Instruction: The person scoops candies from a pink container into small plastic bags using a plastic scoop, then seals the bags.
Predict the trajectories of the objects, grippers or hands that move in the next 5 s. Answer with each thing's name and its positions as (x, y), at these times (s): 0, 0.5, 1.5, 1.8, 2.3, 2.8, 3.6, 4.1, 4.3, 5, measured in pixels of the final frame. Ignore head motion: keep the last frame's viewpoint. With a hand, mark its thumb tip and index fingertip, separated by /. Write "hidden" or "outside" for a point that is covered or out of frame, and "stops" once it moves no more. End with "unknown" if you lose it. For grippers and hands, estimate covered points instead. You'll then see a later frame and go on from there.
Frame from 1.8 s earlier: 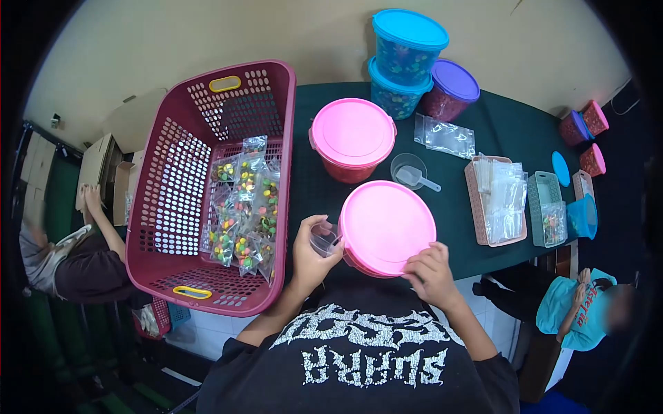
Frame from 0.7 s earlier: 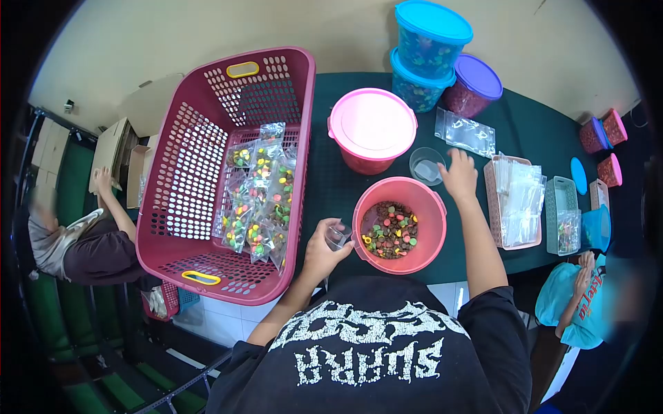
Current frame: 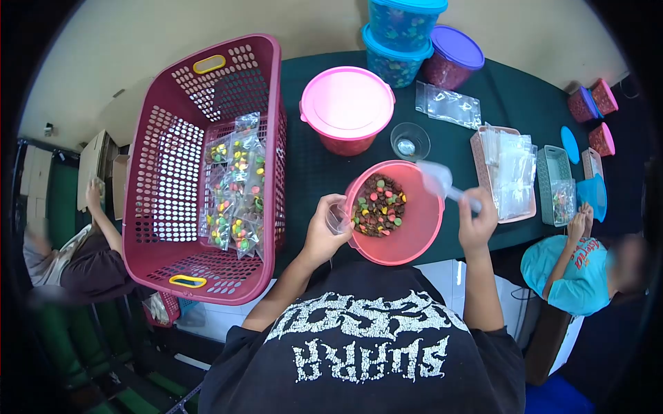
pink candy container: (395, 213) (402, 217) (410, 219) (405, 218) (408, 220) (406, 220) (400, 206) (383, 191) stops
clear plastic scoop: (443, 184) (410, 206) (385, 216) (412, 222) (421, 222) (386, 230) (403, 197) (412, 198) (403, 204) (400, 222)
small clear plastic bag: (338, 218) (346, 220) (346, 220) (343, 219) (348, 220) (346, 220) (331, 205) (329, 213) (338, 217) (355, 229)
left hand: (352, 225)/(344, 200) (357, 224)/(357, 201) (361, 224)/(360, 202) (358, 224)/(357, 201) (363, 225)/(362, 202) (360, 225)/(359, 201) (346, 209)/(338, 186) (339, 217)/(328, 191) (345, 224)/(334, 189) (361, 243)/(366, 199)
right hand: (459, 196)/(464, 197) (406, 230)/(408, 220) (389, 235)/(378, 221) (417, 246)/(411, 234) (416, 238)/(419, 240) (394, 242)/(389, 240) (427, 215)/(409, 218) (445, 212)/(425, 217) (442, 213)/(420, 219) (429, 217)/(422, 224)

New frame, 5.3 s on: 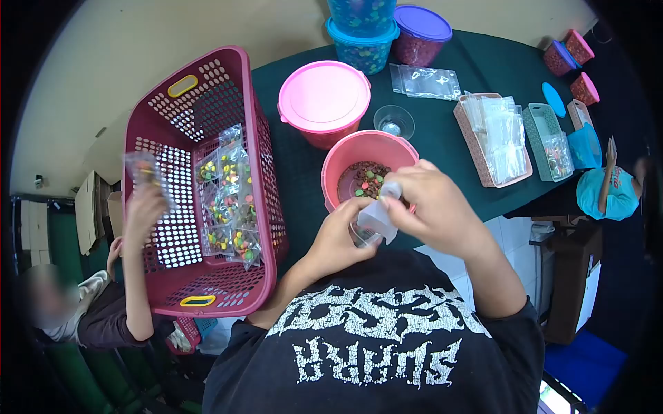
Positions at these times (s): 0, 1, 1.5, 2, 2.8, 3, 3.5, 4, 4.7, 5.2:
pink candy container: (370, 171) (370, 171) (370, 171) (370, 171) (436, 195) (446, 198) (450, 200) (454, 195) (438, 191) (431, 204)
clear plastic scoop: (380, 214) (392, 210) (373, 227) (432, 190) (398, 189) (400, 211) (408, 205) (423, 202) (414, 194) (431, 196)
small clear plastic bag: (364, 232) (349, 223) (359, 229) (329, 205) (375, 204) (381, 207) (392, 212) (401, 209) (359, 212) (361, 224)
left hand: (377, 243)/(373, 202) (363, 231)/(353, 189) (376, 230)/(369, 199) (343, 209)/(326, 184) (386, 202)/(377, 183) (393, 204)/(383, 187) (402, 209)/(393, 191) (410, 208)/(403, 188) (374, 206)/(358, 194) (380, 227)/(357, 208)
right hand: (390, 197)/(396, 194) (421, 210)/(415, 216) (371, 233)/(374, 228) (461, 193)/(459, 197) (409, 204)/(400, 192) (424, 225)/(414, 218) (429, 217)/(420, 212) (436, 212)/(433, 206) (448, 184)/(443, 197) (464, 167)/(459, 182)

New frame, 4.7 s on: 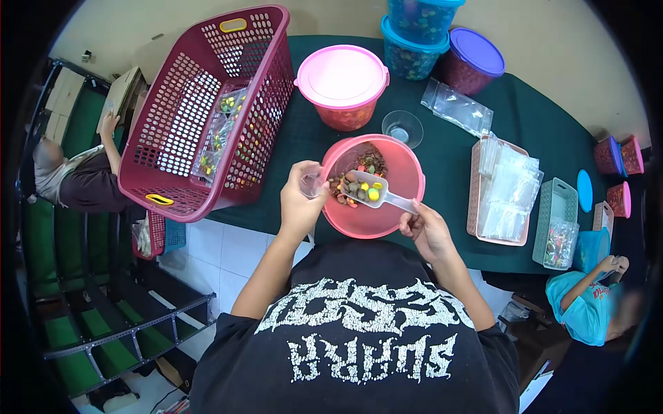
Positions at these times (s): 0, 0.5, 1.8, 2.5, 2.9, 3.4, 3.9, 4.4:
pink round lid: (341, 75) (341, 75) (341, 75) (341, 75) (341, 75) (341, 75) (339, 76) (340, 139)
pink candy container: (372, 186) (357, 194) stops
clear plastic scoop: (374, 193) (387, 202) (365, 249) (405, 209) (449, 150) (407, 136) stops
small clear plastic bag: (312, 183) (314, 198) (352, 235) (306, 192) (310, 195) (303, 218) (286, 201) (285, 198)
left hand: (328, 185)/(319, 167) (329, 208)/(318, 182) (359, 263)/(381, 223) (322, 198)/(308, 174) (327, 200)/(308, 179) (315, 201)/(306, 190) (285, 176)/(275, 169) (280, 170)/(273, 164)
right hand: (414, 201)/(403, 210) (436, 190)/(423, 202) (384, 255)/(387, 234) (426, 204)/(433, 204) (474, 149)/(471, 154) (428, 141)/(427, 145) (354, 114)/(350, 97) (355, 183)/(352, 176)

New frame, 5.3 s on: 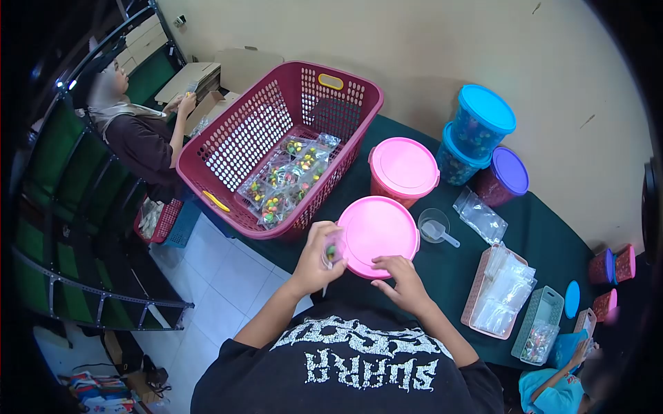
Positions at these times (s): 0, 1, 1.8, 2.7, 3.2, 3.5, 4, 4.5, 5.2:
small clear plastic bag: (333, 252) (391, 282) (397, 288) (399, 286) (405, 281) (407, 280) (421, 279) (421, 284) (421, 266)
left hand: (346, 261)/(337, 229) (383, 275)/(378, 271) (394, 280)/(390, 274) (401, 284)/(396, 279) (402, 279)/(403, 274) (402, 280)/(404, 273) (411, 285)/(409, 281) (405, 283)/(411, 280) (406, 275)/(411, 267)
right hand: (374, 285)/(375, 269) (413, 281)/(410, 278) (409, 286)/(412, 283) (403, 286)/(408, 281) (404, 278)/(410, 273) (407, 276)/(411, 271) (422, 277)/(427, 274) (442, 270)/(446, 273) (405, 284)/(419, 272)

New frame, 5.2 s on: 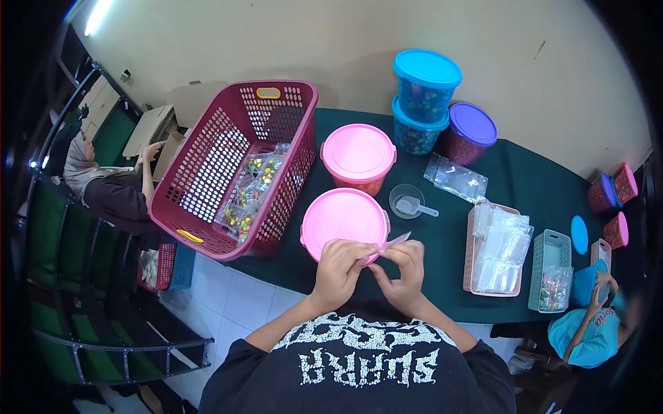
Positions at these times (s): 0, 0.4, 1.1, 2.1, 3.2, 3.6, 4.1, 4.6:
small clear plastic bag: (384, 247) (362, 263) (349, 255) (245, 147) (226, 164) (211, 162) hidden hidden
left hand: (367, 260)/(370, 252) (367, 266)/(365, 262) (326, 236)/(329, 241) (171, 203)/(183, 191) (198, 158)/(192, 139) (166, 172)/(158, 151) (269, 259)/(279, 242) (469, 278)/(470, 271)
right hand: (370, 270)/(378, 255) (375, 263)/(380, 257) (354, 284)/(362, 243) (245, 164)/(242, 164) (227, 156)/(249, 152) (243, 175)/(245, 171) (458, 246)/(455, 245) (507, 283)/(516, 278)

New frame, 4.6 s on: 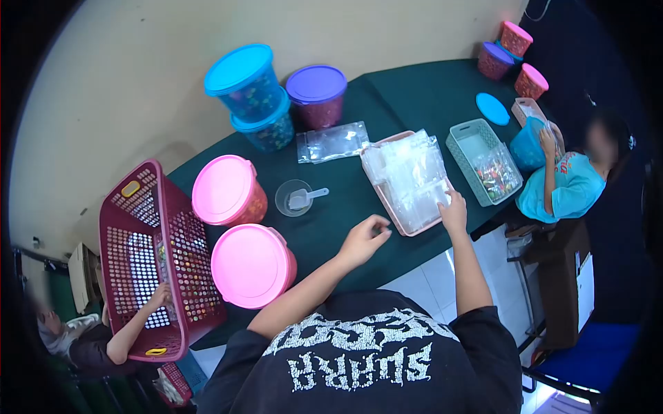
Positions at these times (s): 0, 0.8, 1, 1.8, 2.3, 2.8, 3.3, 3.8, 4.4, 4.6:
small clear plastic bag: (423, 205) (424, 203) (427, 202) (335, 239) (295, 264) (312, 287) (305, 291) (273, 295) (211, 319) (220, 315)
left hand: (388, 234)/(386, 226) (412, 240)/(413, 218) (419, 229)/(410, 201) (300, 253)/(300, 253) (315, 289)/(274, 254) (338, 300)/(298, 256) (321, 298)/(295, 267) (291, 305)/(260, 271) (221, 320)/(204, 299) (230, 317)/(215, 297)
right hand: (440, 204)/(447, 194) (435, 208)/(443, 198) (445, 199)/(451, 194) (389, 221)/(396, 210) (311, 256)/(301, 259) (311, 292)/(320, 288) (304, 294)/(315, 289) (274, 302)/(264, 272) (277, 308)/(269, 300) (274, 303)/(269, 298)

